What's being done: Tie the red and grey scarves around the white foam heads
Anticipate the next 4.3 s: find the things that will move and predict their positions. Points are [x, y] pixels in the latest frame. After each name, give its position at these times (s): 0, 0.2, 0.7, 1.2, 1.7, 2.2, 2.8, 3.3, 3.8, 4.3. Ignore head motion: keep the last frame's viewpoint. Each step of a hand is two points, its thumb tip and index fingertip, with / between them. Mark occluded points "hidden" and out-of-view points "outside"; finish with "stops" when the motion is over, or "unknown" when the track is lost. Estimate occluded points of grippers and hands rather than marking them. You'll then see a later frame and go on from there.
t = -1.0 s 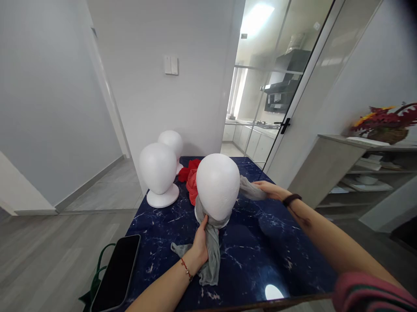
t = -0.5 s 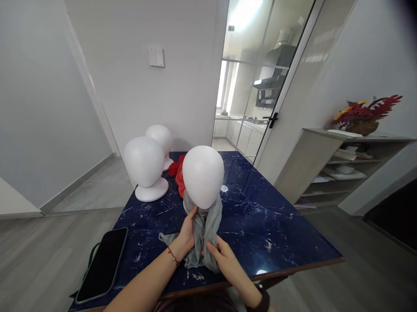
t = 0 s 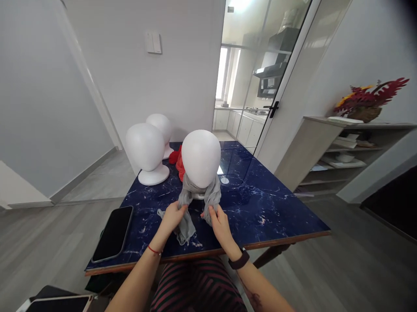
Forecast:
grey scarf: [197, 199] [202, 213] [198, 219] [200, 213] [202, 211] [201, 212] [200, 204] [199, 202] [200, 200] [201, 198]
left hand: [188, 204]/[186, 207] [180, 201]/[188, 199] [189, 221]/[197, 215] [201, 209]/[205, 210] [202, 206]/[205, 207] [203, 207]/[194, 196] [196, 204]/[202, 198] [200, 203]/[203, 202] [199, 203]/[197, 196] [201, 199]/[199, 198]
right hand: [209, 207]/[205, 210] [211, 208]/[204, 207] [208, 221]/[212, 207] [208, 223]/[204, 217] [213, 216]/[208, 209] [210, 235]/[204, 227] [207, 210]/[206, 212] [205, 200]/[203, 199] [211, 189]/[206, 190] [216, 192]/[219, 187]

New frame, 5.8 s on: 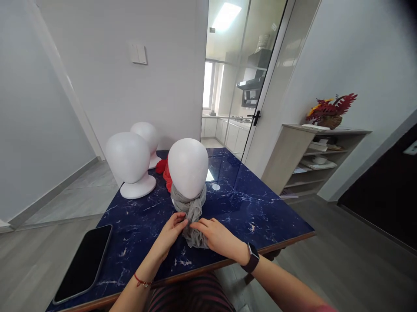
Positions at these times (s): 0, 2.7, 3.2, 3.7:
grey scarf: [191, 214] hidden [217, 164] [216, 160]
white foam head: [188, 169] hidden [217, 139] [219, 137]
left hand: [189, 220]/[187, 216] [181, 212]/[186, 199] unknown

